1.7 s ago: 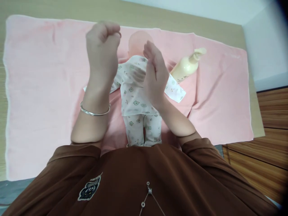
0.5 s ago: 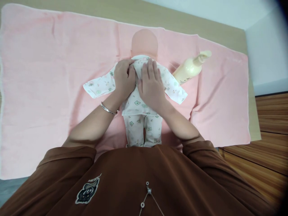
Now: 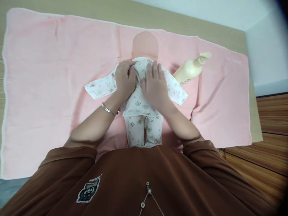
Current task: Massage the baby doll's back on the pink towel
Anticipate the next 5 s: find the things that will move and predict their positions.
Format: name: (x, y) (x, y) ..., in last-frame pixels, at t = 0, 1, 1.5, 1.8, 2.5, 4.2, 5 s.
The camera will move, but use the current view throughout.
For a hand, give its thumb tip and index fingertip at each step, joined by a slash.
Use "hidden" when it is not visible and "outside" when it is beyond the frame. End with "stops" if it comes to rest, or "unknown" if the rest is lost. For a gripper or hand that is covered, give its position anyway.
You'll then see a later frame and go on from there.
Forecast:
left hand: (133, 66)/(137, 66) (132, 67)/(137, 66) (134, 64)/(137, 65) (144, 75)/(145, 74) (146, 78)/(146, 72) unknown
right hand: (142, 79)/(146, 65) (149, 68)/(157, 57) (146, 80)/(150, 66) (146, 69)/(157, 57) (151, 66)/(155, 63) (151, 75)/(149, 78) (146, 80)/(148, 68)

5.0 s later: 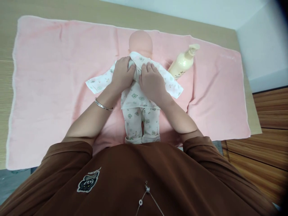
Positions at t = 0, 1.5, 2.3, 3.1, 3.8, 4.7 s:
left hand: (135, 65)/(138, 64) (137, 64)/(136, 60) (137, 65)/(135, 62) (143, 68)/(144, 66) (139, 74)/(140, 67) (139, 68)/(139, 69)
right hand: (141, 74)/(144, 63) (142, 67)/(148, 60) (142, 65)/(148, 65) (142, 66)/(148, 64) (146, 64)/(147, 66) (142, 69)/(145, 71)

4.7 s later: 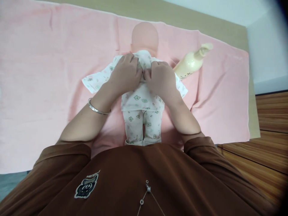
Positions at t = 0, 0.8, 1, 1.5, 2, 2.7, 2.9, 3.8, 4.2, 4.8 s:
left hand: (142, 67)/(142, 67) (142, 60)/(141, 61) (145, 64)/(141, 60) (140, 59)/(139, 57) (140, 61)/(136, 55) (140, 65)/(138, 62) (142, 67)/(142, 67) (140, 67)/(143, 62) (142, 72)/(145, 62) (135, 61)/(137, 57)
right hand: (146, 68)/(149, 70) (142, 72)/(148, 64) (144, 67)/(151, 60) (142, 71)/(147, 62) (144, 63)/(151, 64) (144, 64)/(150, 64) (144, 63)/(151, 63) (147, 63)/(151, 63) (148, 64)/(148, 60) (142, 71)/(144, 59)

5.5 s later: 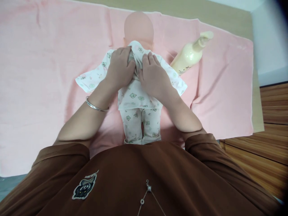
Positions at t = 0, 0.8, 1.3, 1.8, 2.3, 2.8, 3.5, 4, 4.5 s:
baby doll in white patterned pajamas: (140, 79) (140, 79) (141, 79) (141, 79) (140, 80) (140, 80) (140, 80) (142, 81) (141, 86)
left hand: (136, 58)/(136, 51) (136, 61)/(137, 49) (140, 67)/(140, 54) (139, 61)/(135, 54) (131, 60)/(129, 56) (127, 60)/(129, 57) (128, 58)/(128, 58) (135, 61)/(134, 56) (159, 56)/(162, 38)
right hand: (141, 70)/(145, 55) (136, 64)/(136, 58) (143, 58)/(146, 56) (143, 58)/(145, 59) (143, 58)/(145, 56) (140, 66)/(130, 53) (136, 72)/(123, 51) (111, 105)/(91, 107) (142, 78)/(120, 66)

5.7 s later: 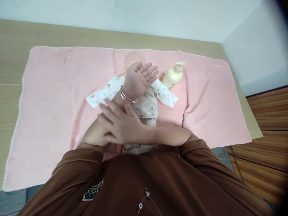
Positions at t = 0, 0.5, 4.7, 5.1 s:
left hand: (140, 62)/(151, 61) (107, 55)/(124, 50) unknown
right hand: (102, 136)/(102, 114) (101, 91)/(88, 77) unknown

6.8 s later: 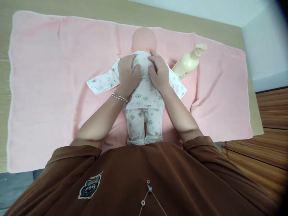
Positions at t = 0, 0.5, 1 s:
right hand: (151, 65)/(146, 56) (145, 70)/(145, 57) (147, 68)/(145, 55)

